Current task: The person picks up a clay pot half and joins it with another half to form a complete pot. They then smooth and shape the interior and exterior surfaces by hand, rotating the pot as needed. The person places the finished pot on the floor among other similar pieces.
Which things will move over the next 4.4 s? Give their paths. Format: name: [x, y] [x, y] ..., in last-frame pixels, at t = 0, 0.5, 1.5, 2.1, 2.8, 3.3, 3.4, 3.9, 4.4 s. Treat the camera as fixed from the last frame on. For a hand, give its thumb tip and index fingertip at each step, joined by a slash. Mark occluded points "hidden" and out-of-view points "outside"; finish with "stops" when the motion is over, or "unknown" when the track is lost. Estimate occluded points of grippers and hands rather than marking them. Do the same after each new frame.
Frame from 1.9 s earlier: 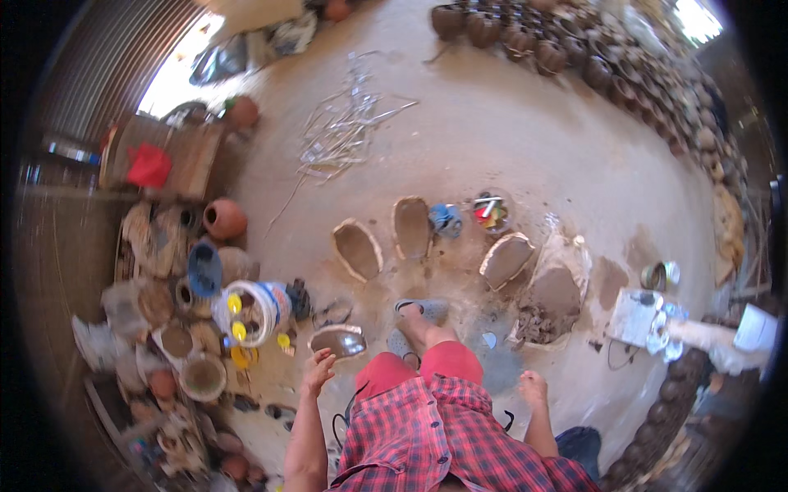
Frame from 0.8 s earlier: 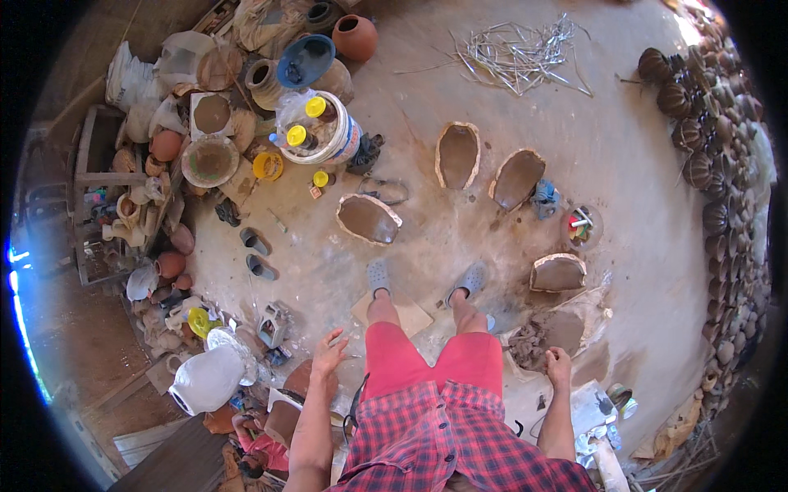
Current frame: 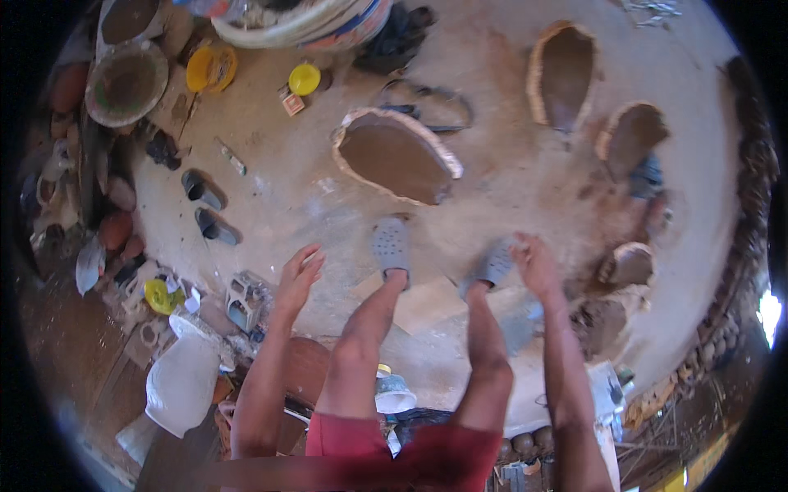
clay-lined plaster mold section: [395, 156] [396, 153] [408, 162] [472, 197] [474, 187] [476, 196] [475, 198] [473, 196] [485, 218]
clay-lined plaster mold section: [563, 77] [563, 77] [563, 77] [563, 77] [556, 71] [545, 102] [541, 112] [557, 160] [545, 173]
dark rubber strap: [425, 106] [421, 106] [444, 18] stops
left hand: [321, 257]/[317, 244] [315, 142]/[318, 128] [343, 145]/[331, 122] [450, 230]/[428, 164] [450, 245]/[429, 181] [448, 233]/[418, 172] [449, 231]/[417, 170] [472, 227]/[452, 165] [487, 250]/[495, 194]
right hand: [514, 248]/[518, 233] [456, 100]/[452, 91] [474, 182]/[477, 166] [516, 156]/[516, 142] [588, 21]/[591, 21] [585, 65]/[593, 70] [582, 76]/[591, 80] [587, 184]/[606, 159] [552, 209]/[580, 177]

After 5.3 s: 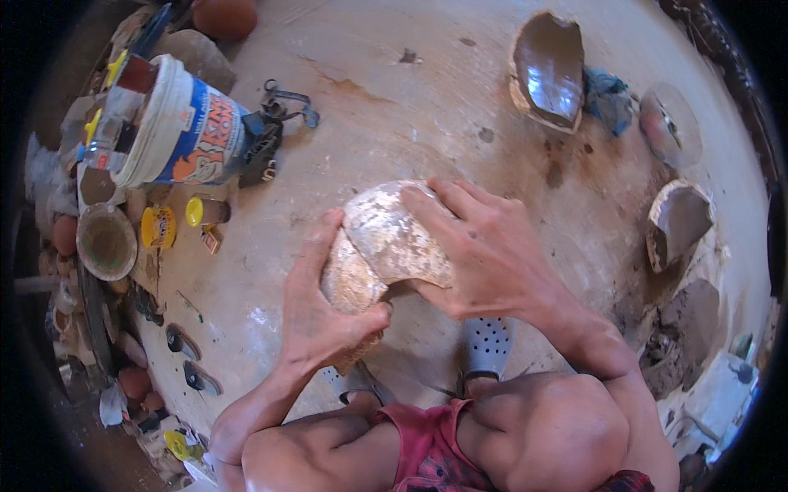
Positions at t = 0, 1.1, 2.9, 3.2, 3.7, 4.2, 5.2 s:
clay-lined plaster mold section: [352, 285] [364, 294] [371, 266] [367, 265] [331, 256] [346, 288] [349, 310]
clay-lined plaster mold section: [400, 234] [415, 248] [427, 216] [422, 208] [402, 201] [389, 212] [396, 224]
left hand: [377, 309]/[338, 220] [389, 321]/[348, 230] [359, 345]/[404, 250] [388, 337]/[413, 217] [377, 317]/[367, 170] [371, 312]/[381, 187] [375, 306]/[397, 202]
right hand: [422, 277]/[416, 196] [439, 284]/[416, 207] [486, 272]/[461, 215] [475, 316]/[452, 201] [429, 351]/[430, 240] [403, 341]/[395, 201] [394, 268]/[382, 179]

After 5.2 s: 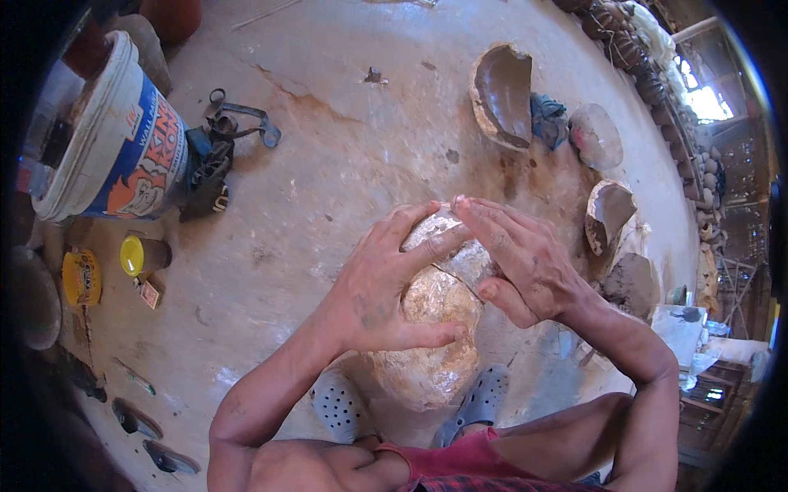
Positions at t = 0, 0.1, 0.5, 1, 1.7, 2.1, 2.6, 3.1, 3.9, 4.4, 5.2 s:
clay-lined plaster mold section: [428, 342] [426, 343] [423, 343] [384, 347] [434, 332] [339, 359] [292, 361] [332, 368] [359, 370] [337, 377] [366, 348]
clay-lined plaster mold section: [456, 246] [457, 246] [455, 256] [414, 241] [437, 247] [340, 249] [304, 228] [348, 225] [375, 230] [339, 238] [384, 237]
left hand: [451, 330]/[465, 225] [451, 329]/[462, 226] [443, 297]/[438, 219] [378, 247]/[355, 195] [453, 271]/[382, 188] [231, 265]/[246, 221] [172, 267]/[189, 214] [243, 236]/[280, 205] [336, 254]/[291, 191] [282, 265]/[236, 205] [329, 255]/[303, 197]
right hand: [476, 287]/[463, 203] [482, 278]/[470, 193] [476, 280]/[492, 181] [583, 263]/[599, 219] [384, 298]/[379, 284] [378, 289]/[372, 289] [366, 289]/[360, 291] [389, 296]/[371, 297] [437, 307]/[402, 308] [360, 278]/[360, 279] [362, 264]/[367, 286]

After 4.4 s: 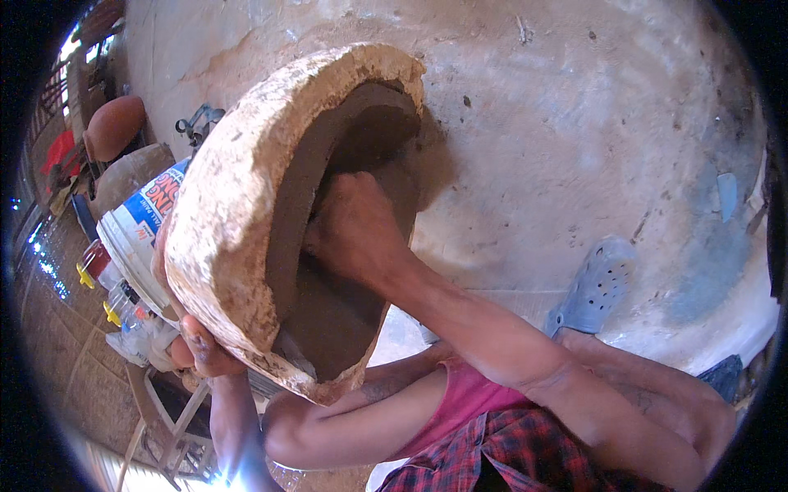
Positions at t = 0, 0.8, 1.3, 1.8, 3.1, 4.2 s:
clay-lined plaster mold section: [330, 322] [330, 299] [322, 311] [319, 315] [357, 282] [339, 283]
clay-lined plaster mold section: [281, 178] [298, 159] [291, 170] [283, 177] [293, 164] [306, 152]
left hand: [179, 320]/[176, 264] [190, 296]/[187, 229] [200, 306]/[189, 189] [204, 301]/[195, 179] [209, 248]/[203, 159] [210, 276]/[211, 197]
right hand: [287, 232]/[313, 214] [324, 182]/[370, 183] [337, 173]/[390, 176] [367, 157]/[410, 153] [422, 108]/[433, 99] unknown

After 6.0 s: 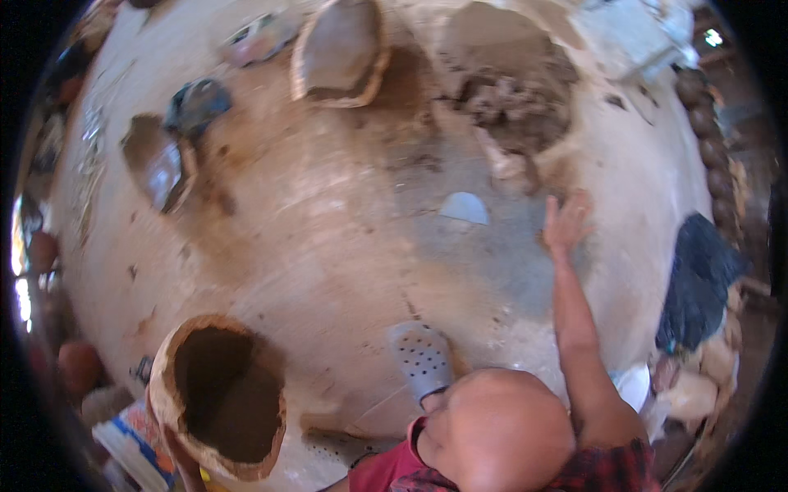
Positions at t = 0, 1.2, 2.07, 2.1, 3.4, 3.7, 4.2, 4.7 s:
clay-lined plaster mold section: [234, 430] [229, 431] [230, 433] [231, 432] [232, 431] [231, 442] [229, 446] [240, 451]
clay-lined plaster mold section: [203, 354] [189, 369] [187, 368] [187, 369] [186, 369] [186, 366] [188, 372] [193, 368]
small roll of wet clay: [554, 229] hidden hidden hidden [244, 392] [223, 406] [215, 403] [217, 398]
left hand: [163, 427]/[162, 408] [167, 422]/[158, 383] [165, 419]/[156, 381] [165, 419]/[156, 381] [167, 412]/[156, 375] [164, 422]/[154, 381] [162, 423]/[150, 389] [155, 433]/[152, 404]
right hand: [551, 202]/[581, 193] [524, 344]/[536, 329] [534, 345]/[543, 330] [534, 345]/[542, 330] [255, 411]/[249, 378] [227, 416]/[225, 399] [206, 429]/[207, 409] [207, 427]/[226, 397]

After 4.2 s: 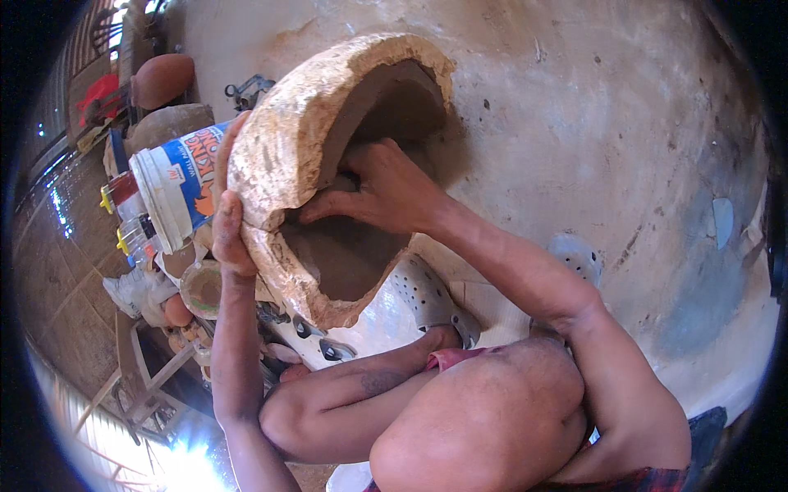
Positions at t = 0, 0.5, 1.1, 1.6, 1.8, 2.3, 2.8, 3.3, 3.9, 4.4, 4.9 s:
clay-lined plaster mold section: [326, 261] [329, 259] [327, 240] [330, 248] [326, 245] [326, 246] [327, 249] [330, 245] [331, 245] [330, 247] [325, 250]
small roll of wet clay: [345, 182] [346, 171] [348, 148] hidden hidden hidden hidden hidden hidden hidden hidden
left hand: [229, 193]/[241, 121] [209, 193]/[231, 143] [210, 191]/[225, 155] [237, 184]/[250, 102] [234, 185]/[256, 102] [244, 190]/[262, 106] [242, 193]/[261, 108] [238, 191]/[259, 109] [241, 187]/[260, 104] [238, 191]/[257, 106] [232, 203]/[249, 115]
right hand: [307, 221]/[320, 180] [307, 212]/[355, 172] [309, 175]/[370, 153] [343, 162]/[402, 152] [360, 149]/[406, 153] [384, 151]/[430, 149] [401, 168]/[432, 132] [426, 145]/[451, 131] [458, 145]/[473, 146] [441, 157]/[446, 146] [426, 153]/[434, 151]

